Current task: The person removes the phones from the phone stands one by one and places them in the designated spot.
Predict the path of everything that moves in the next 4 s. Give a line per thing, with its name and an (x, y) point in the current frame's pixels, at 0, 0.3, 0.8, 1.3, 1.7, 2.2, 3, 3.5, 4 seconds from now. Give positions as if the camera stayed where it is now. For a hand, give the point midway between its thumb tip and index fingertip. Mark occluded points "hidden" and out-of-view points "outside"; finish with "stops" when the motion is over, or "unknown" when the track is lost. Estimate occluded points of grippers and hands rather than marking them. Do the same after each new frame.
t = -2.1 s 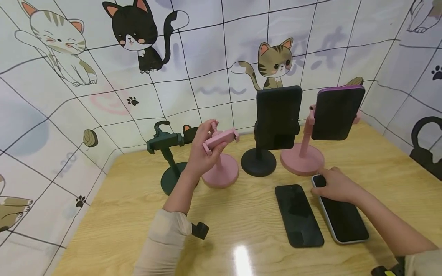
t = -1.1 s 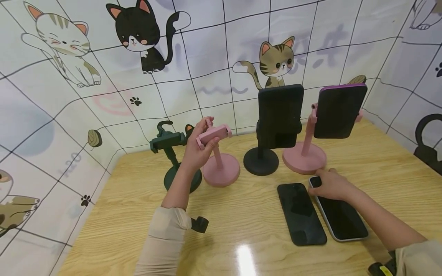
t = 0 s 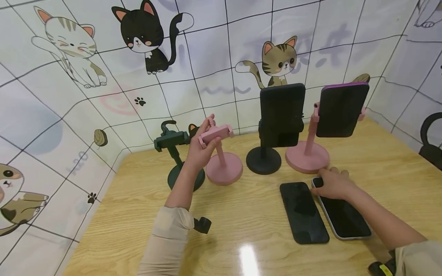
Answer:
large black phone: (281, 116) (281, 116) (281, 116) (281, 116) (282, 115) (283, 125) (279, 133) (280, 144) (271, 159)
black phone stand: (263, 151) (263, 151) (263, 151) (263, 151) (267, 152) (267, 158) (266, 167) (262, 185) (258, 203)
left hand: (218, 126) (219, 126) (217, 131) (255, 150) (271, 123) (273, 133) (269, 143) (266, 156) (262, 175)
right hand: (317, 185) (317, 186) (317, 184) (304, 153) (300, 123) (302, 135) (300, 142) (300, 155) (291, 170)

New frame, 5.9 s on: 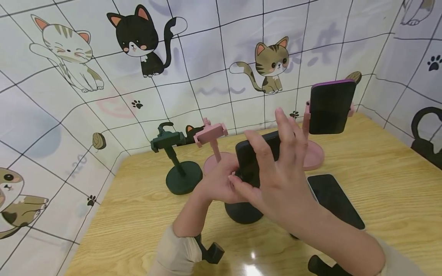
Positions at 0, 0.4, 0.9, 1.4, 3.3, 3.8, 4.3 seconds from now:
large black phone: (260, 159) (260, 157) (263, 158) (265, 158) hidden hidden (305, 189)
black phone stand: (244, 205) (243, 203) (243, 203) (241, 203) (241, 197) (244, 196) (249, 192)
left hand: (262, 180) (258, 179) (258, 180) (260, 182) (263, 171) stops

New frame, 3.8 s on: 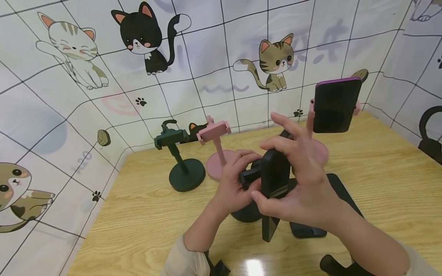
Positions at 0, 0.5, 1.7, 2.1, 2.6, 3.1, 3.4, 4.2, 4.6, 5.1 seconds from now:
large black phone: hidden (308, 188) (379, 197) (377, 197) (376, 199) (373, 198) (374, 198) (375, 201) stops
black phone stand: (247, 194) (252, 191) (263, 145) (261, 141) (261, 140) (259, 142) (258, 141) (257, 141) (257, 142) (253, 143)
left hand: (267, 168) (269, 170) (281, 129) (277, 125) (279, 123) (277, 123) (277, 123) (276, 123) (276, 122) (264, 132)

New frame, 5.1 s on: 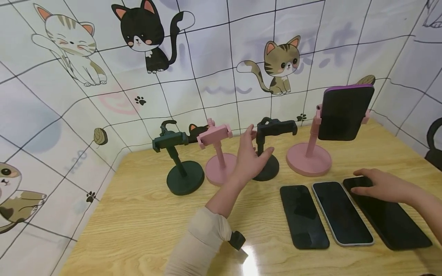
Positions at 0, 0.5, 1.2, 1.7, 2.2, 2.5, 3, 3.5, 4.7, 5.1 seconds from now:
purple-edged phone: (345, 113) (345, 113) (347, 121) (354, 128) (356, 133) (362, 134) (352, 145) (309, 159) (287, 181) (287, 180)
large pink phone stand: (312, 143) (312, 143) (318, 149) (320, 151) (321, 153) (323, 153) (305, 169) (270, 191) (250, 196) (250, 196)
left hand: (267, 137) (311, 146) (328, 119) (332, 129) (332, 132) (333, 131) (318, 145) (283, 162) (264, 182) (263, 182)
right hand: (356, 183) (358, 119) (361, 125) (366, 134) unknown

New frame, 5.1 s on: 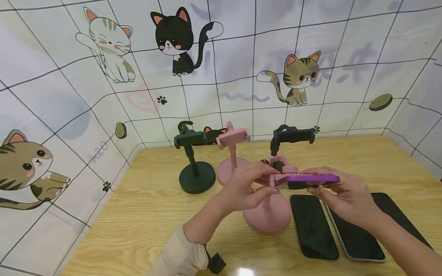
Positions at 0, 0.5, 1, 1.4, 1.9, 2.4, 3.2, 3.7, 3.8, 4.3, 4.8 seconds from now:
purple-edged phone: (308, 180) (306, 182) (306, 183) (306, 184) (300, 182) (299, 179) (297, 172) (297, 171) (296, 171) (297, 168) (295, 172)
left hand: (281, 183) (282, 149) (289, 156) (286, 155) (288, 165) (286, 166) (284, 171) (285, 175) (286, 176) (288, 179) (288, 180)
right hand: (311, 186) (312, 187) (312, 186) (322, 189) (284, 179) (286, 171) (281, 166) (281, 164) (282, 165) (285, 164) (285, 168)

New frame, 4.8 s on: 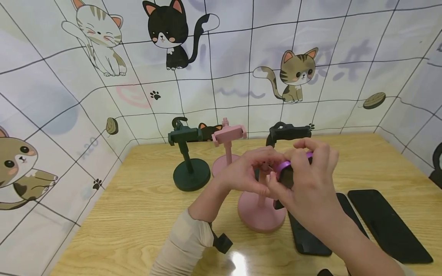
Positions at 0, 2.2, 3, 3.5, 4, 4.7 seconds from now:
purple-edged phone: (294, 172) (437, 225) (440, 230) (439, 232) (433, 230) (431, 230)
large pink phone stand: (262, 195) (321, 169) (331, 167) (330, 161) (331, 157) (330, 156)
left hand: (285, 179) (344, 137) (361, 141) (362, 141) (358, 136) (357, 129)
right hand: (283, 167) (406, 198) (406, 201) (400, 204) (396, 202) (397, 200)

